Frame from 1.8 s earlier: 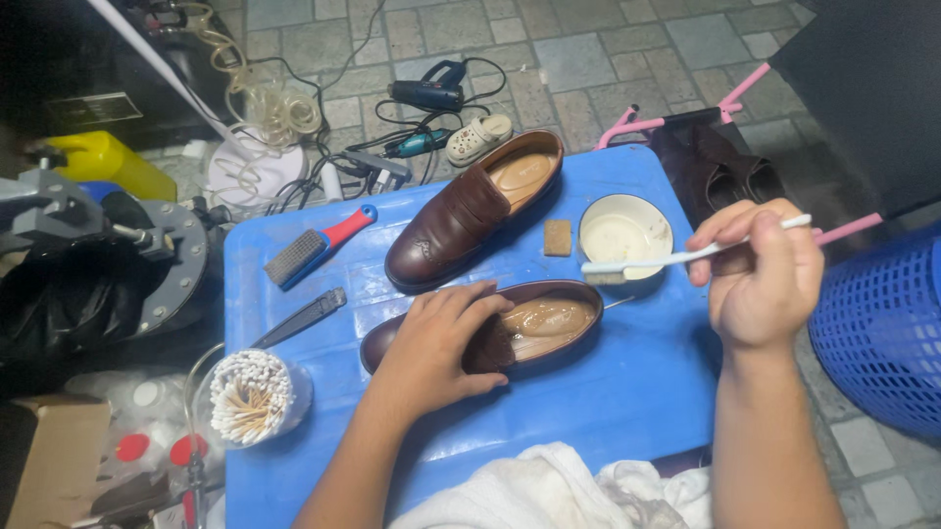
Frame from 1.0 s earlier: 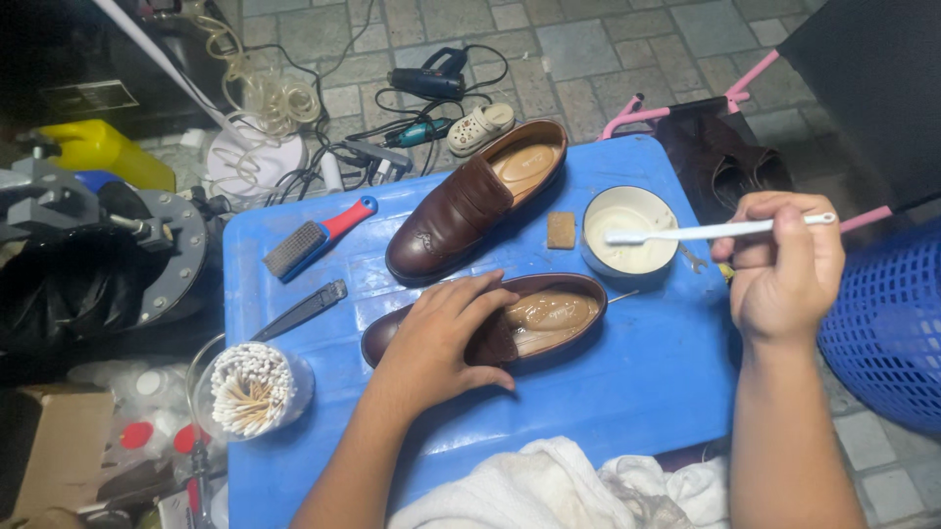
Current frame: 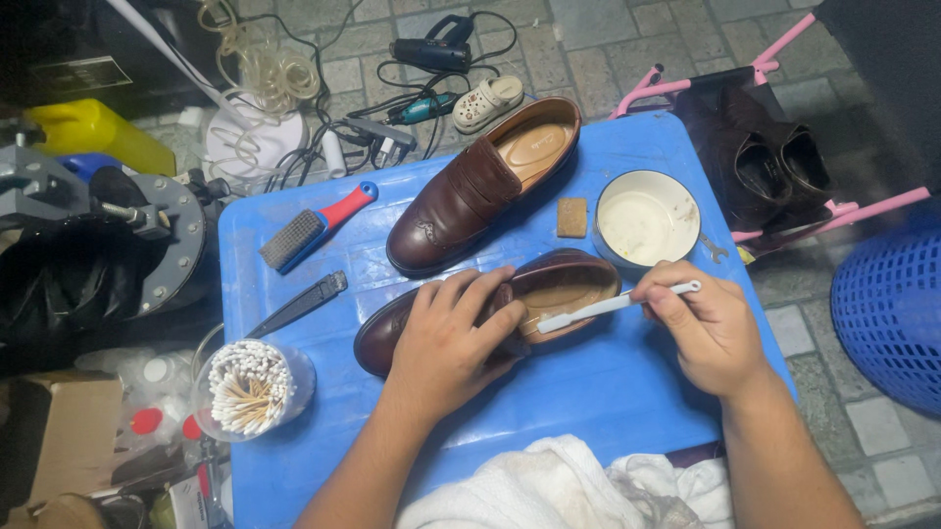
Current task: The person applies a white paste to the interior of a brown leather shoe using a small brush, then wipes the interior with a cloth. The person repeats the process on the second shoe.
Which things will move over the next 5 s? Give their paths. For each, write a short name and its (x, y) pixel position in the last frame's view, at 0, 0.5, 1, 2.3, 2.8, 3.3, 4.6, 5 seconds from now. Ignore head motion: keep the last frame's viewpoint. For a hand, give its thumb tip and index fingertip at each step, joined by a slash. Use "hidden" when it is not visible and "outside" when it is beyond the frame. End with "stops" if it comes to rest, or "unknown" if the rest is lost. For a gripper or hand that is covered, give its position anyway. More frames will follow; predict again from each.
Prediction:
white toothbrush: (617, 303) (643, 309) (602, 331) (545, 369) (514, 368) (482, 345) (648, 333) (487, 350)
brown leather loafer: (491, 312) (491, 309) (482, 330) (465, 355) (462, 352) (459, 346) (469, 348) (461, 354)
left hand: (511, 364)/(520, 305) (513, 366)/(517, 307) (487, 386)/(499, 322) (477, 343)/(466, 297) (448, 337)/(478, 292) (453, 332)/(476, 290) (461, 403)/(469, 305) (456, 407)/(467, 311)
right hand: (660, 289)/(646, 294) (669, 299)/(657, 307) (624, 359)/(617, 337) (545, 394)/(521, 360) (527, 401)/(502, 363) (516, 392)/(492, 354) (721, 339)/(687, 324) (530, 383)/(497, 364)

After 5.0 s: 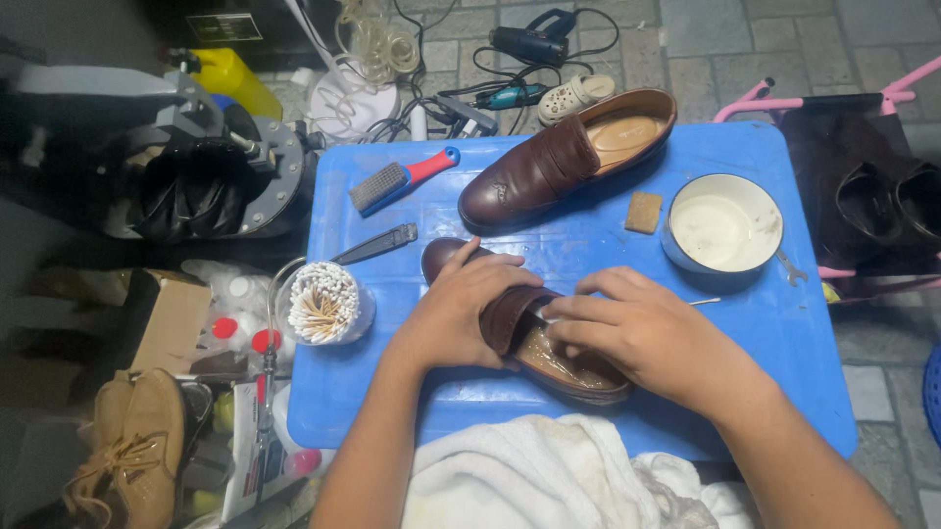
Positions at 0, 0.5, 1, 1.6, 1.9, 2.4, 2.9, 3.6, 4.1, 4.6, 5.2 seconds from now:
white toothbrush: (553, 317) (586, 362) (552, 339) (564, 339) (570, 339) (576, 318) (559, 308) (586, 321) (606, 331) (600, 332) (593, 334)
brown leather loafer: (523, 323) (518, 322) (523, 320) (522, 315) (520, 317) (524, 310) (523, 308) (523, 306) (529, 306) (528, 305) (519, 309)
left hand: (510, 372)/(536, 283) (505, 372)/(537, 283) (511, 371)/(538, 280) (512, 367)/(541, 277) (512, 371)/(538, 277) (525, 368)/(532, 265) (528, 366)/(531, 266) (527, 359)/(532, 261) (526, 358)/(535, 263) (532, 359)/(535, 270) (520, 365)/(526, 271)
right hand: (590, 356)/(561, 332) (624, 397)/(594, 366) (586, 364)/(551, 333) (543, 350)/(541, 331) (585, 362)/(567, 343) (606, 341)/(578, 318) (579, 332)/(560, 310) (579, 344)/(569, 334) (632, 349)/(605, 323) (553, 321)/(561, 317) (619, 346)/(602, 324)

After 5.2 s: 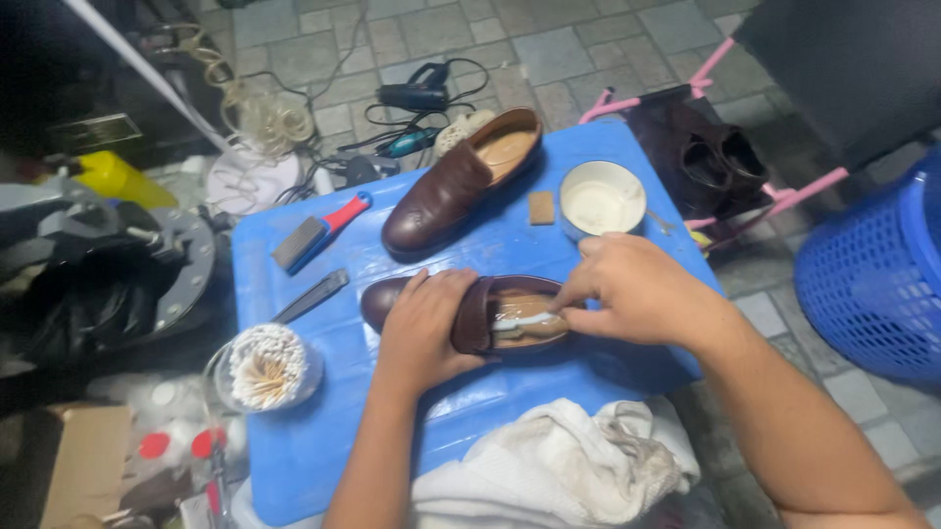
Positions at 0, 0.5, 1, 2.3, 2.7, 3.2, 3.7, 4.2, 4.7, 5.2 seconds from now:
white toothbrush: (544, 317) (667, 184) (652, 197) hidden hidden hidden hidden (508, 322) (548, 306) (586, 309)
right hand: (568, 321)/(549, 307) (676, 204)/(668, 194) (664, 203)/(664, 187) (507, 330)/(495, 320) (485, 329)/(466, 317) (486, 331)/(465, 323) (505, 345)/(497, 336) (547, 334)/(525, 313) (576, 319)/(570, 302) (601, 328)/(598, 311)

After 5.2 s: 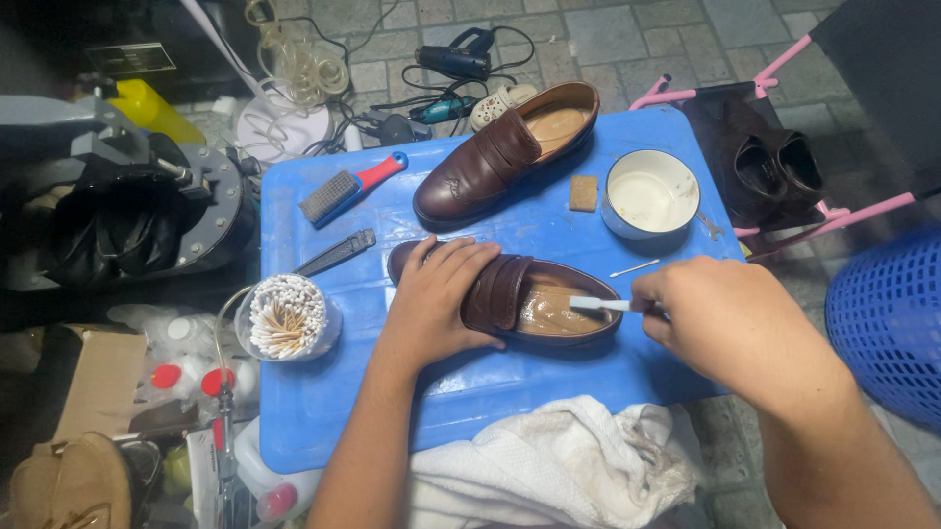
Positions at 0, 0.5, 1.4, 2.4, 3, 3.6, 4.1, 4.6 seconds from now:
white toothbrush: (625, 306) (584, 309) (561, 290) hidden hidden (578, 299) (590, 319) (625, 319)
left hand: (497, 351)/(495, 247) (496, 352)/(494, 249) (498, 352)/(495, 247) (496, 350)/(487, 245) (494, 351)/(490, 244) (493, 349)/(499, 247) (494, 333)/(506, 253) (490, 330)/(512, 255)
right hand: (639, 327)/(638, 309) (599, 331)/(597, 311) (573, 311)/(570, 300) (537, 298)/(533, 281) (536, 326)/(531, 313) (588, 313)/(595, 302) (610, 330)/(618, 313) (636, 329)/(640, 311)

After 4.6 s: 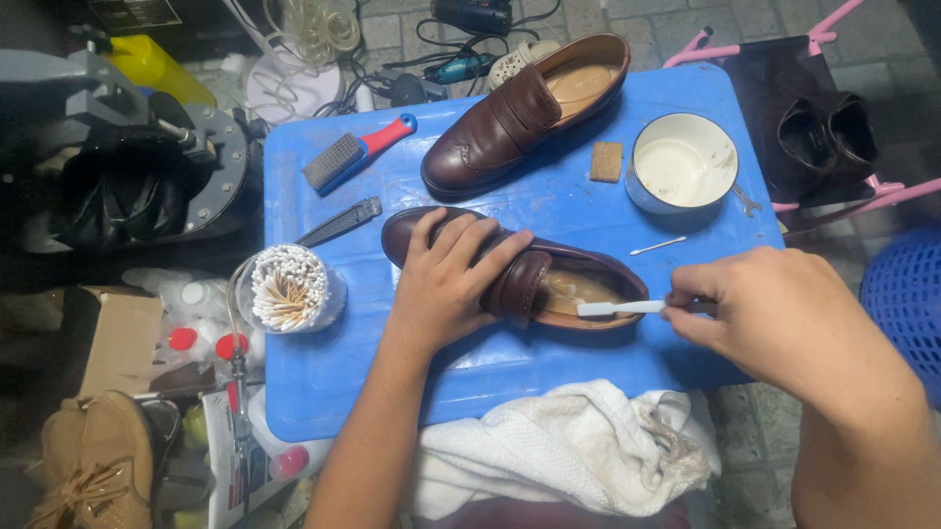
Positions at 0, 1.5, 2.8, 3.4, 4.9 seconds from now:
white toothbrush: (647, 307) (564, 259) (639, 259) (662, 269) (645, 267)
brown leather loafer: (515, 273) (520, 290) (521, 287) (522, 291) (522, 283)
left hand: (504, 312)/(528, 236) (513, 347)/(528, 242) (563, 365)/(560, 311) (565, 357)/(561, 328) (545, 344)/(511, 256)
right hand: (658, 318)/(664, 299) (555, 243)/(558, 235) (640, 245)/(653, 241) (674, 260)/(691, 254) (667, 262)/(677, 248)

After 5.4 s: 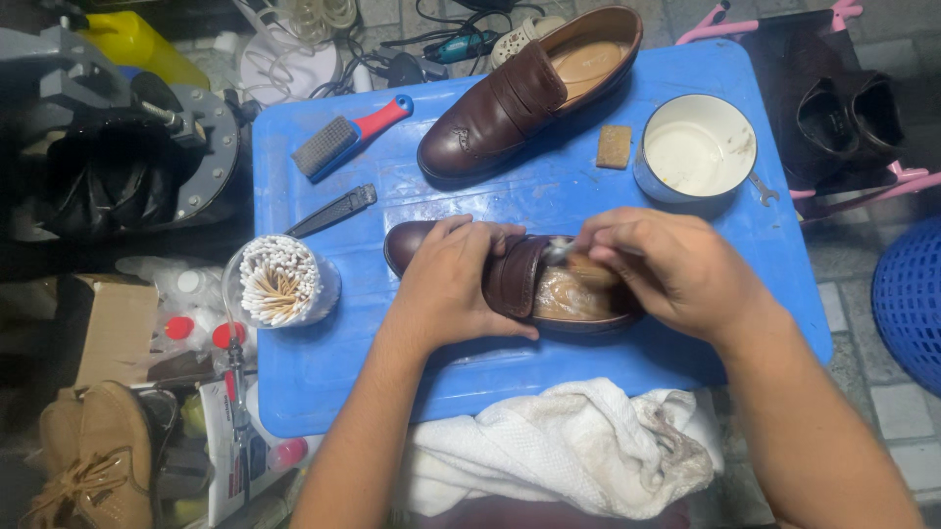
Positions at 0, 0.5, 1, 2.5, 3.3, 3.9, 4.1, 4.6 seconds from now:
white toothbrush: (579, 245) (559, 251) (696, 241) (759, 183) (740, 179) stops
brown leather loafer: (515, 275) (515, 277) (514, 281) (497, 254) (499, 256) stops
stained white towel: (565, 448) (565, 448) (565, 448) (565, 448) (612, 436) (641, 381) (670, 374) (555, 397)
left hand: (532, 344)/(511, 236) (534, 345)/(516, 233) (518, 334)/(528, 210) (508, 323)/(483, 195) (581, 379)/(584, 370) (514, 384)/(532, 345) (552, 436)/(569, 384) (518, 322)/(491, 197)
right hand: (596, 258)/(604, 243) (575, 282)/(585, 267) (715, 234)/(740, 216) (788, 189)/(818, 172) (682, 386)/(661, 354) (753, 348)/(764, 276) (762, 305)/(822, 257) (557, 287)/(573, 258)

